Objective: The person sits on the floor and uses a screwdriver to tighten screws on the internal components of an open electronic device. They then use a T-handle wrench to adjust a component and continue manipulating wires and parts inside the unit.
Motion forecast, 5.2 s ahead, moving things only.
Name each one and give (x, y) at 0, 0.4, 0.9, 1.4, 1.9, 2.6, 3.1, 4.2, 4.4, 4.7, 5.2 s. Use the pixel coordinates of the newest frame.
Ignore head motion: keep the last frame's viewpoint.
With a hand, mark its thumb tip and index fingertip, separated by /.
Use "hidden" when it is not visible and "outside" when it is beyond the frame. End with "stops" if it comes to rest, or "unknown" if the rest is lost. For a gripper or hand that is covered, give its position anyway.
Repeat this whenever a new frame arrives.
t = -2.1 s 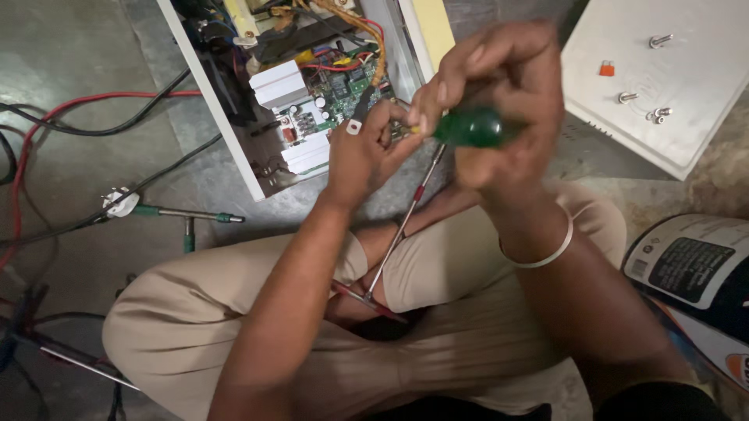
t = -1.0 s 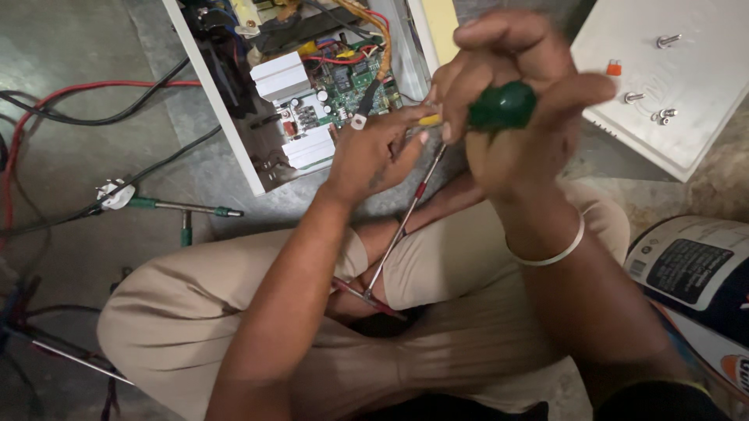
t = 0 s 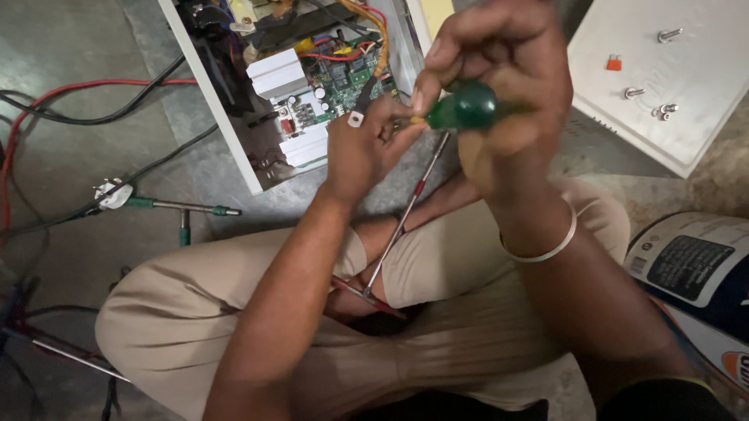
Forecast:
green-handled screwdriver with yellow shaft: (440, 113) (476, 109) (459, 90) (446, 100) (461, 92) (496, 80) (526, 82) (561, 86) (560, 85) (563, 82) (562, 75)
left hand: (426, 128)/(410, 111) (429, 128)/(433, 110) (424, 119)/(414, 88) (423, 119)/(404, 101) (422, 120)/(396, 101) (400, 122)/(393, 108) (386, 117)/(383, 113) (385, 114)/(376, 103) (383, 112)/(373, 104) (383, 112)/(371, 100) (379, 118)/(364, 108)
right hand: (532, 132)/(462, 53) (606, 58)/(482, 69) (582, 67)/(478, 73) (532, 107)/(460, 77) (513, 105)/(462, 56) (607, 15)/(463, 43) outside/(483, 29) outside/(544, 18) outside/(539, 20) outside/(541, 22) outside

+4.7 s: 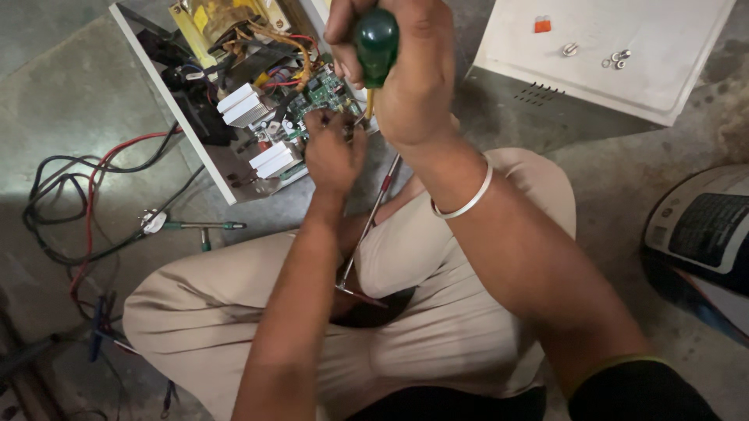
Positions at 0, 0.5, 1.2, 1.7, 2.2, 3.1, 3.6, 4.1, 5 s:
green-handled screwdriver with yellow shaft: (373, 80) (377, 73) (381, 68) (379, 69) (377, 67) (305, 160) (299, 190) (316, 176) (209, 144)
left hand: (360, 129)/(349, 121) (365, 134)/(353, 129) (363, 133)/(352, 128) (371, 127)/(356, 120) (366, 143)/(364, 147) (315, 212)/(351, 229) (295, 258)/(347, 265) (280, 256)/(321, 275) (177, 123)/(193, 120)
right hand: outside/(348, 39) outside/(354, 16) outside/(362, 2) outside/(378, 22) outside/(377, 12) (290, 168)/(285, 150) (299, 197)/(269, 165) (321, 175)/(290, 161) (175, 108)/(181, 90)

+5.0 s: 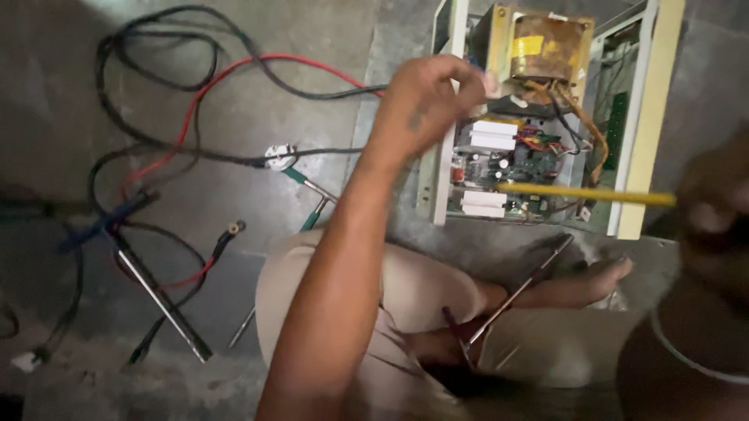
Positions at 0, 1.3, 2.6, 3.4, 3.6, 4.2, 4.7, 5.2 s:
green-handled screwdriver with yellow shaft: (655, 199) (525, 94) (516, 81) (513, 71) (528, 74) (503, 61) (543, 54) (546, 74)
left hand: (485, 83)/(482, 87) (489, 127)/(488, 112) (487, 124)/(486, 111) (492, 118)/(485, 102) (492, 115)/(486, 101) (487, 96)/(489, 80) (473, 93)/(487, 81) (414, 31)/(420, 12)
right hand: outside/(737, 158) (509, 53)/(504, 53) (484, 39)/(483, 34) (628, 0)/(541, 18) outside/(566, 43) outside outside outside/(597, 37)

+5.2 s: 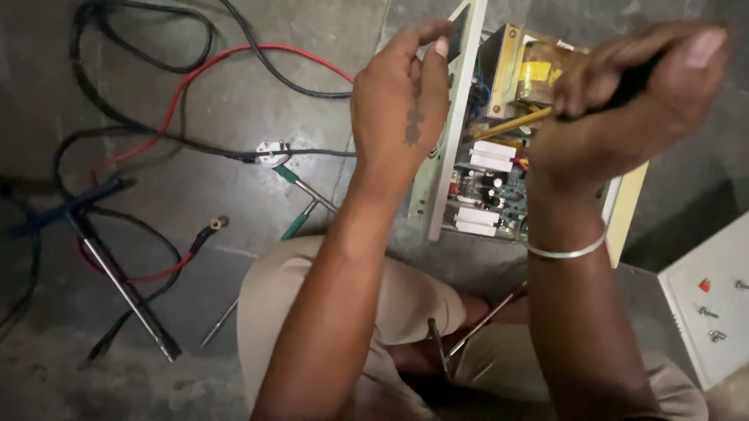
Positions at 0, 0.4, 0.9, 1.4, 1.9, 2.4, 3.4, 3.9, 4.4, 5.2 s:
green-handled screwdriver with yellow shaft: (559, 110) (541, 101) (534, 98) (553, 95) (560, 89) (555, 91) (556, 98) (559, 97) (556, 101) (571, 85)
left hand: (438, 51)/(442, 35) (476, 79)/(481, 65) (473, 80)/(470, 70) (482, 91)/(481, 81) (476, 86)/(475, 77) (474, 92)/(472, 81) (470, 96)/(469, 85) (471, 93)/(470, 84) (473, 96)/(469, 89) (474, 96)/(472, 90)
right hand: (677, 58)/(605, 85) (663, 50)/(614, 49) (643, 25)/(582, 50) (713, 40)/(614, 54) (709, 38)/(622, 45) (715, 27)/(620, 44) (726, 33)/(628, 57) (726, 56)/(630, 42) (722, 60)/(616, 63) (747, 32)/(638, 50)

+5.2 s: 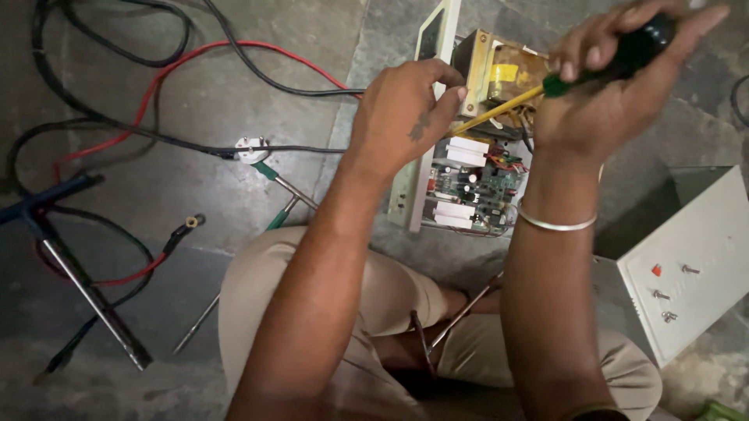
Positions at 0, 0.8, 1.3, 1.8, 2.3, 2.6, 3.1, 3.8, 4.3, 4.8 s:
green-handled screwdriver with yellow shaft: (554, 85) (543, 82) (542, 85) (538, 85) (541, 85) (538, 94) (541, 83) (545, 93) stops
right hand: (715, 41)/(616, 54) (694, 48)/(594, 56) (698, 58)/(599, 58) (692, 58)/(595, 61) (704, 51)/(604, 57) (699, 52)/(601, 58) (691, 44)/(595, 57) (708, 51)/(604, 50) (707, 47)/(606, 47) (702, 47)/(601, 50)

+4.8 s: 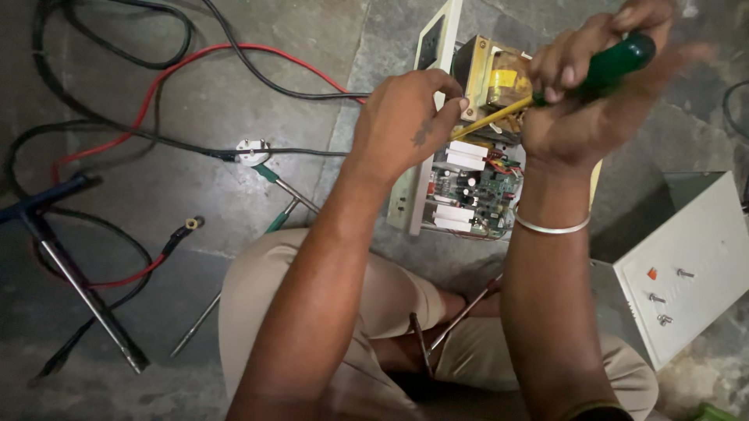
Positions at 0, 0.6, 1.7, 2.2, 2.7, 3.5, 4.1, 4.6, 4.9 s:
green-handled screwdriver with yellow shaft: (543, 96) (545, 94) (529, 98) (528, 101) (532, 98) (533, 103) (536, 94) (540, 86) (537, 88)
right hand: (702, 53)/(601, 55) (693, 55)/(591, 58) (683, 46)/(579, 68) (678, 44)/(571, 72) (690, 48)/(583, 71) (691, 47)/(590, 66) (688, 59)/(590, 68) (688, 60)/(591, 67) (692, 55)/(595, 61)

